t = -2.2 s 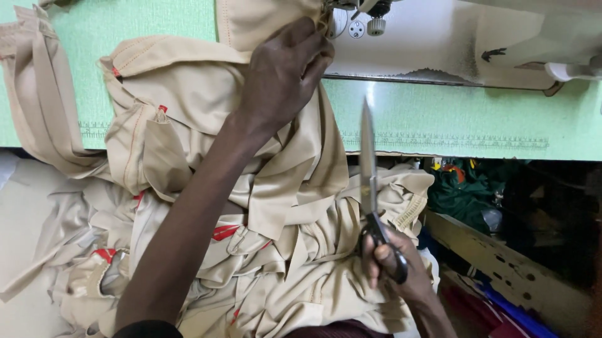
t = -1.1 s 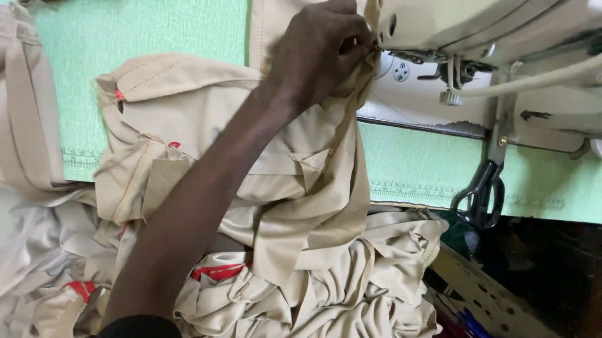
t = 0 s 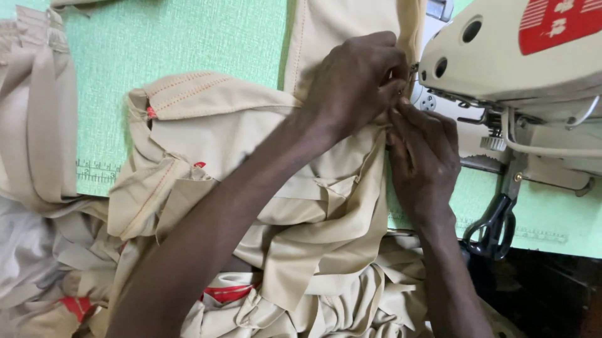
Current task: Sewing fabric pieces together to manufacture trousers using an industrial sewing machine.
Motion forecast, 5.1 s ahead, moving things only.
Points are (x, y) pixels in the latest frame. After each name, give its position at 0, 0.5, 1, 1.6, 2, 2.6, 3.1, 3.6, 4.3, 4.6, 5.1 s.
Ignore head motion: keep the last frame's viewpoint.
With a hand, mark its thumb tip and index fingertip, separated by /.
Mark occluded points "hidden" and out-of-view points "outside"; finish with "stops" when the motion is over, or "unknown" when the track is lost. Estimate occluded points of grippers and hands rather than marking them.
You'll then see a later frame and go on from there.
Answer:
beige trousers with orange stitching: (277, 169) (276, 170) (275, 169) (276, 170) (276, 169) (276, 171) (270, 172) (275, 183) (292, 204) (294, 207) (289, 210)
left hand: (403, 83)/(399, 83) (397, 81)/(389, 87) (395, 81)/(388, 86) (398, 82)/(390, 87) (406, 86)/(394, 88) (406, 88)/(401, 82) (382, 79)/(391, 89) (393, 103)/(402, 54) (392, 113)/(396, 78) (387, 162)/(392, 99) (380, 172)/(401, 118)
right hand: (394, 127)/(394, 107) (394, 124)/(394, 108) (396, 124)/(394, 109) (395, 123)/(394, 108) (408, 119)/(402, 107) (405, 89)/(409, 83) (437, 93)/(434, 88) (478, 142)/(482, 134) (411, 170)/(394, 158) (405, 197)/(389, 192) (402, 206)/(386, 197)

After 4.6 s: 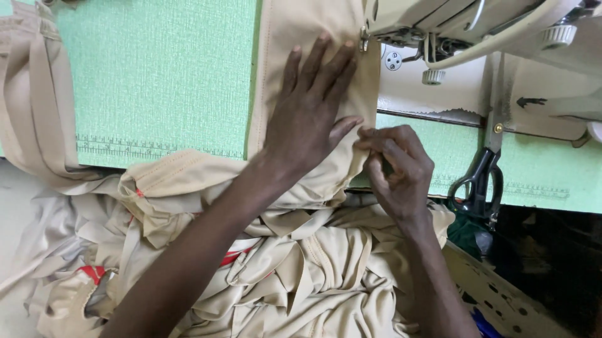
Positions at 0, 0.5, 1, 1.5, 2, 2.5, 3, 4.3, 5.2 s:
beige trousers with orange stitching: (273, 169) (269, 172) (270, 174) (272, 169) (272, 150) (261, 154) (266, 159) (289, 169) (287, 166)
left hand: (363, 121)/(356, 55) (358, 133)/(367, 73) (360, 136)/(369, 74) (350, 130)/(370, 80) (357, 85)/(364, 63) (334, 133)/(338, 120) (333, 135)/(334, 131) (332, 137)/(336, 133) (332, 117)/(355, 107)
right hand: (377, 150)/(359, 145) (375, 159)/(357, 151) (376, 158)/(359, 149) (377, 141)/(358, 127) (382, 99)/(362, 84) (345, 194)/(358, 190) (359, 216)/(343, 205) (338, 245)/(319, 203) (348, 147)/(357, 154)

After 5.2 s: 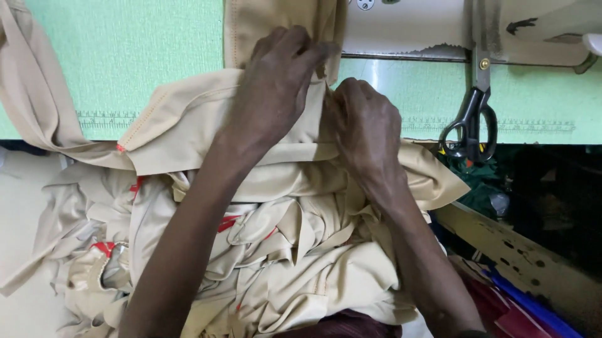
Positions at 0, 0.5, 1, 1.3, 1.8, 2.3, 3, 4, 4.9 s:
beige trousers with orange stitching: (273, 122) (277, 119) (276, 118) (275, 121) (286, 118) (284, 124) (287, 128) (273, 84) (204, 76)
left hand: (309, 63)/(331, 49) (332, 82)/(328, 70) (310, 69)/(332, 42) (324, 84)/(319, 79) (333, 84)/(323, 69) (324, 83)/(325, 73) (318, 103)/(336, 77) (323, 19)/(336, 0) unknown
right hand: (333, 99)/(343, 105) (338, 112)/(347, 135) (342, 109)/(354, 128) (347, 142)/(353, 146) (419, 174)/(412, 164) (418, 200)/(413, 189) (430, 180)/(428, 174) (383, 172)/(378, 171) (309, 187)/(315, 188)

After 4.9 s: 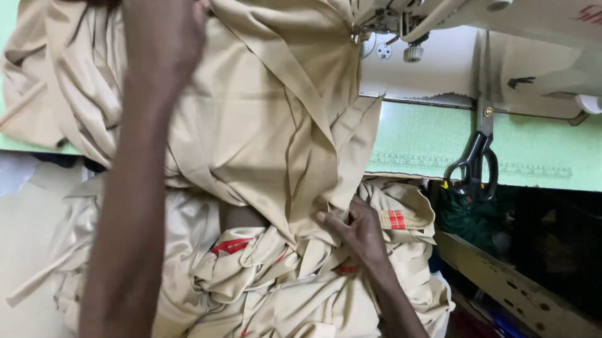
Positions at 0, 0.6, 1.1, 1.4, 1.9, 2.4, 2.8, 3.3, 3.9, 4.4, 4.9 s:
beige trousers with orange stitching: (230, 103) (236, 115) (234, 112) (237, 106) (231, 104) (235, 98) (231, 99) (233, 106) (231, 102) (228, 105) (216, 107)
right hand: (320, 212)/(326, 213) (333, 207)/(341, 215) (342, 206)/(366, 208) (337, 198)/(334, 195) (345, 204)/(354, 227) (332, 207)/(329, 193) (330, 206)/(328, 190) (334, 200)/(347, 223) (331, 201)/(343, 226) (332, 206)/(348, 227) (321, 214)/(339, 238)

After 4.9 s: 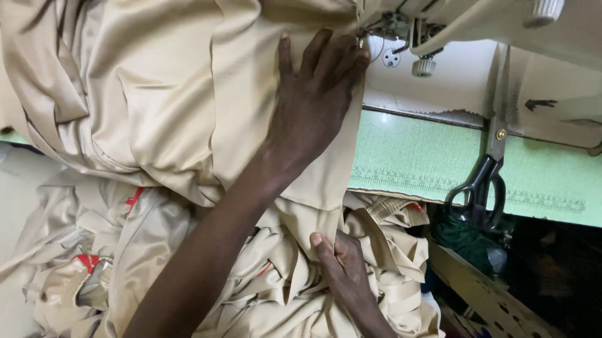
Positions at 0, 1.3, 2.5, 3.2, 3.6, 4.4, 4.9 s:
beige trousers with orange stitching: (207, 108) (211, 94) (200, 101) (208, 101) (206, 86) (177, 68) (161, 57)
left hand: (350, 84)/(364, 54) (333, 139)/(349, 116) (210, 14)/outside (342, 151)/(354, 125) (345, 117)/(366, 86) (323, 109)/(353, 102) (348, 67)/(364, 60)
right hand: (316, 232)/(333, 259) (329, 199)/(323, 224) (330, 199)/(324, 223) (326, 207)/(323, 225) (351, 171)/(357, 145) (385, 120)/(380, 103) (461, 92)/(460, 79)

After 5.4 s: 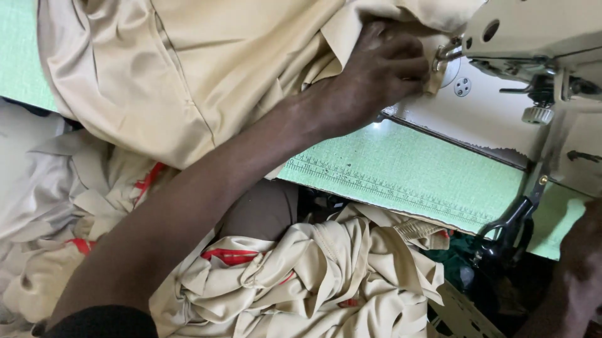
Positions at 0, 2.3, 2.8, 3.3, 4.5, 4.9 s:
beige trousers with orange stitching: (202, 61) (319, 293) (366, 234) outside outside (343, 317)
left hand: (420, 90)/(430, 90) outside/(276, 332) unknown
right hand: (589, 219)/(595, 204) (432, 304)/(427, 296) outside unknown

